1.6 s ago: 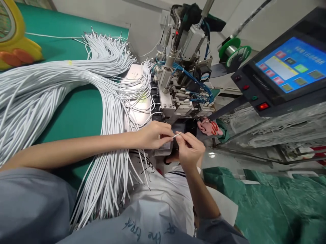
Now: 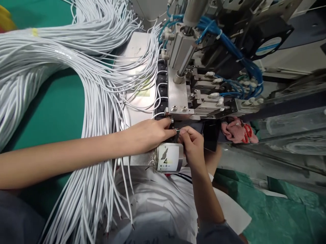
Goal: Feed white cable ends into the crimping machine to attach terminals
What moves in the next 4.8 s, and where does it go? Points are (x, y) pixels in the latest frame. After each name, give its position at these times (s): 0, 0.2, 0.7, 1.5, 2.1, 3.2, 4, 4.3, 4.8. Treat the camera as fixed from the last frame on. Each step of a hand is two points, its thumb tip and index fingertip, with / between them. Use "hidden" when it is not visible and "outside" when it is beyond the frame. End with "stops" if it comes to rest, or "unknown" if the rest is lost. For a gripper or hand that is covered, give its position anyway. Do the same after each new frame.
white cable: (177, 131) (177, 131) (172, 130) (158, 113) stops
white cable: hidden hidden hidden (172, 185) (184, 184) (185, 177) (186, 167) (184, 165) (174, 130)
left hand: (162, 133)/(171, 132) (162, 134)/(171, 131) (155, 134)/(158, 135) (180, 212)/(179, 195) (183, 194)/(178, 200) (181, 186)/(175, 196) (177, 174)/(178, 180) (183, 173)/(178, 177) (168, 132)/(165, 134)
right hand: (181, 129)/(181, 138) (181, 127)/(180, 137) (179, 124)/(180, 136) (164, 193)/(158, 193) (192, 187)/(187, 187) (190, 178)/(184, 180) (189, 173)/(185, 177) (192, 166)/(186, 171) (183, 128)/(180, 137)

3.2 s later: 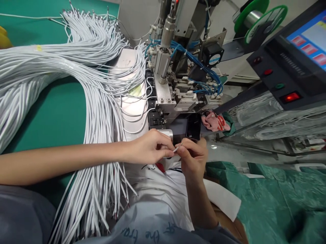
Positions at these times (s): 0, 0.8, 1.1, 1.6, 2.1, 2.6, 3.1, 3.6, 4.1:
white cable: (176, 149) (176, 142) (175, 141) (165, 122) (166, 122) (164, 121) (157, 107) (151, 109) (151, 109)
white cable: hidden hidden hidden hidden hidden hidden hidden (141, 164) (178, 142)
left hand: (174, 151)/(171, 159) (170, 143)/(171, 150) (174, 143)/(171, 148) (160, 121)/(158, 125) (156, 123)/(163, 121) (150, 124)/(153, 124) (143, 112)/(147, 115) (174, 160)/(171, 159) (172, 143)/(172, 150)
right hand: (179, 145)/(176, 149) (179, 143)/(176, 146) (180, 137)/(176, 143) (171, 117)/(170, 125) (169, 116)/(169, 124) (168, 115)/(169, 124) (138, 156)/(136, 155) (146, 162)/(143, 163) (188, 142)/(182, 140)

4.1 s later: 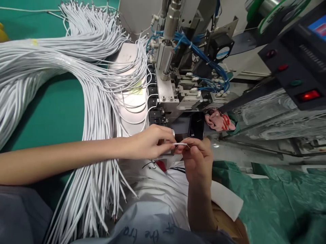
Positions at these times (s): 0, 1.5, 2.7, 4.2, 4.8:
white cable: (180, 144) (174, 136) (167, 121) (159, 105) (152, 107)
left hand: (173, 145)/(173, 152) (168, 134)/(165, 140) (160, 121)/(158, 127) (144, 109)/(147, 113) (176, 158)/(166, 162)
right hand: (190, 145)/(184, 142) (177, 137)/(177, 144) (172, 118)/(172, 126) unknown

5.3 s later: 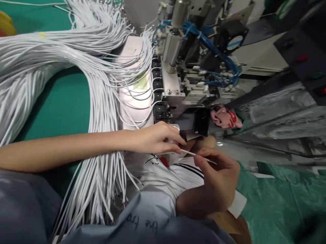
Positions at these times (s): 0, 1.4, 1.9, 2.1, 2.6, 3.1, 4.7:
white cable: (194, 155) (184, 148) (182, 145) (182, 142) (173, 115) (174, 115) (158, 103)
left hand: (183, 152)/(185, 151) (184, 153)/(179, 156) (179, 146)/(173, 150) (182, 143)/(175, 148) (171, 116)/(167, 121) (162, 119)/(169, 117) (187, 165)/(174, 164)
right hand: (193, 153)/(197, 155) (185, 147)/(182, 151) (184, 144)/(181, 150) (187, 139)/(182, 142) (178, 112)/(178, 121) (178, 111)/(176, 119) (144, 168)/(141, 162)

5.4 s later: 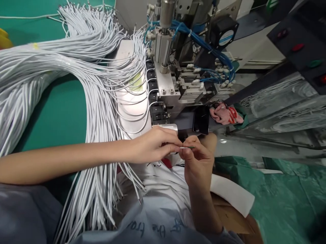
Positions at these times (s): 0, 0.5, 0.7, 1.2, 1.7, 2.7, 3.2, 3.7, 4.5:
white cable: (184, 148) (179, 144) (180, 144) (179, 136) (175, 124) (171, 115) (166, 115) (159, 100) (154, 103)
left hand: (181, 147)/(183, 154) (176, 143)/(175, 151) (179, 145)/(174, 151) (177, 135)/(175, 141) (173, 123)/(172, 129) (159, 119)/(166, 116) (149, 119)/(151, 121) (146, 104)/(149, 107) (181, 153)/(178, 150)
right hand: (185, 148)/(183, 146) (181, 144)/(178, 145) (180, 142)/(176, 142) (184, 132)/(179, 137) (180, 120)/(175, 125) (173, 112)/(175, 121) (172, 108)/(175, 119) (137, 162)/(132, 163) (167, 155)/(165, 153)

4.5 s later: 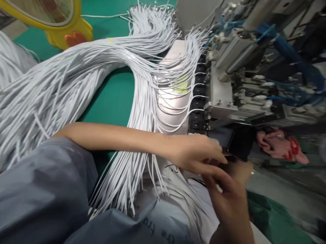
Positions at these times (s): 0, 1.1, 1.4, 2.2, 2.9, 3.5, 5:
white cable: (204, 164) (229, 157) (225, 150) (209, 130) (210, 129) (202, 111) (195, 111)
left hand: (226, 182)/(218, 174) (227, 162)/(222, 166) (215, 145)/(212, 150) (199, 129)/(198, 133) (193, 130)/(199, 129) (188, 110)/(188, 116) (223, 182)/(220, 176)
right hand: (199, 173)/(197, 169) (232, 156)/(226, 160) (228, 153)/(224, 158) (217, 127)/(214, 137) (215, 125)/(213, 135) (193, 159)/(187, 158) (216, 178)/(214, 180)

